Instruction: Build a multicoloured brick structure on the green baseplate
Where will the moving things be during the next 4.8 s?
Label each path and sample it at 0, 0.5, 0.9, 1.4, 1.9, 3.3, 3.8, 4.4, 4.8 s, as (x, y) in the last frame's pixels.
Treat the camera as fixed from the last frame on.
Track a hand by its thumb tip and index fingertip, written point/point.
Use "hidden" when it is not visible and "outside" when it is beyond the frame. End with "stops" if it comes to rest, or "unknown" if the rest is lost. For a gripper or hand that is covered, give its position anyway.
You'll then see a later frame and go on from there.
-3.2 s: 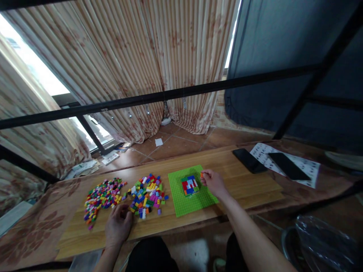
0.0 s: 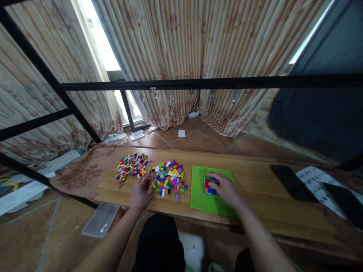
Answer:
green brick: hidden hidden hidden hidden hidden (189, 175) (234, 176) (224, 187) (220, 186)
right hand: (210, 182)/(206, 177) (209, 183)/(204, 177) (213, 178)/(209, 172) (225, 171)/(222, 168) (172, 190)/(168, 184) (191, 176)/(187, 170) (229, 180)/(230, 172) (221, 193)/(218, 184) (217, 192)/(216, 184)

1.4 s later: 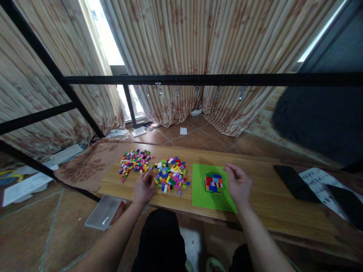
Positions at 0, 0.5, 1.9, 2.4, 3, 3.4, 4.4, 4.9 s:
green brick: hidden hidden (192, 172) (237, 174) (226, 185) (222, 184) stops
right hand: (228, 169)/(225, 166) (174, 186)/(170, 180) (194, 173)/(190, 167) (232, 178)/(233, 170) (223, 191)/(220, 182) (220, 190)/(218, 181) (222, 185)/(223, 183) (222, 185)/(222, 185)

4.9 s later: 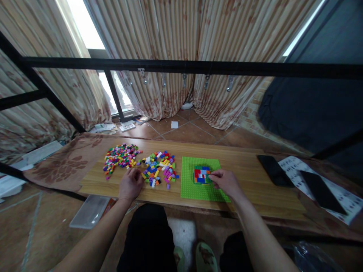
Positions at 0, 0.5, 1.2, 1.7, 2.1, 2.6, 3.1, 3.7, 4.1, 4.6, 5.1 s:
pink brick: hidden hidden hidden hidden hidden hidden hidden (164, 174) (185, 170) (188, 175) (179, 179)
right hand: (209, 177)/(210, 177) (209, 177)/(210, 177) (194, 173)/(192, 175) (168, 195)/(167, 198) (166, 186)/(161, 186) (166, 180)/(162, 177) (168, 179)/(162, 175) (164, 176)/(162, 171) (184, 172)/(179, 166) (187, 178)/(180, 171) (179, 182)/(174, 176)

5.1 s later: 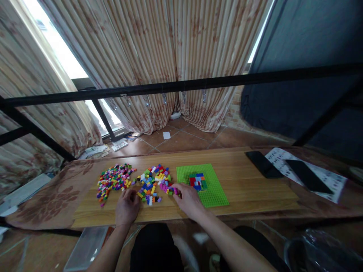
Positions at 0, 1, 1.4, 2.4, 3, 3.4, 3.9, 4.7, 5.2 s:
pink brick: (176, 191) (165, 195) hidden hidden hidden hidden hidden hidden hidden
narrow yellow brick: hidden hidden hidden hidden hidden hidden (164, 184) (201, 184) (200, 182)
left hand: (136, 195)/(137, 196) (136, 197)/(137, 197) (136, 198)/(137, 198) (136, 197)/(138, 197) (136, 197)/(137, 196) (135, 197)/(137, 197) (132, 196)/(133, 194) (204, 182)/(199, 183) (201, 183)/(201, 183)
right hand: (176, 194)/(170, 190) (165, 198)/(160, 192) (156, 191)/(150, 190) (156, 188)/(154, 190) (164, 186)/(161, 186) (157, 190)/(156, 193) (166, 185)/(163, 186) (202, 188)/(198, 183) (208, 193)/(204, 179)

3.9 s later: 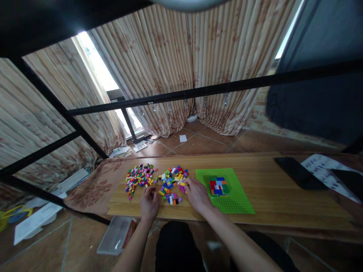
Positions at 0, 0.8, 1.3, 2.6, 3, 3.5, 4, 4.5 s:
narrow yellow brick: (184, 184) (224, 188) (223, 186) hidden (222, 186) stops
left hand: (155, 193)/(156, 191) (227, 185)/(221, 186) (222, 187)/(222, 187) (219, 186)/(219, 184) (218, 184)/(219, 185) (218, 185)/(220, 185) (193, 185)/(195, 187) (177, 178)/(178, 176)
right hand: (186, 186)/(183, 186) (223, 191)/(220, 187) (230, 198)/(226, 182) (228, 192)/(219, 181) (227, 186)/(220, 180) (225, 187)/(221, 182) stops

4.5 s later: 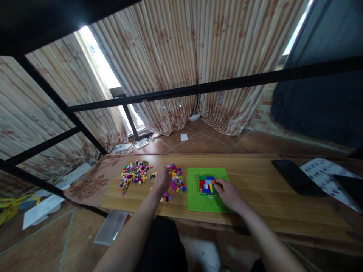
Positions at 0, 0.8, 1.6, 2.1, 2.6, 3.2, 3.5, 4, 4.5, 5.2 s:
narrow yellow brick: hidden (190, 192) (201, 194) (192, 206) (176, 239) (209, 219) (210, 189) (207, 184) stops
left hand: (170, 176)/(172, 174) (190, 193)/(189, 187) (203, 198)/(197, 193) (196, 208)/(193, 203) (187, 235)/(185, 231) (198, 220)/(197, 211) (196, 194)/(197, 184) (200, 184)/(198, 175) (208, 187)/(200, 175) (208, 187)/(200, 175)
right hand: (216, 185)/(213, 183) (216, 185)/(214, 182) (200, 206)/(194, 194) (191, 213)/(185, 206) (184, 245)/(179, 236) (213, 223)/(209, 211) (214, 194)/(211, 186) (212, 192)/(207, 185) (212, 192)/(207, 184) (215, 187)/(213, 186)

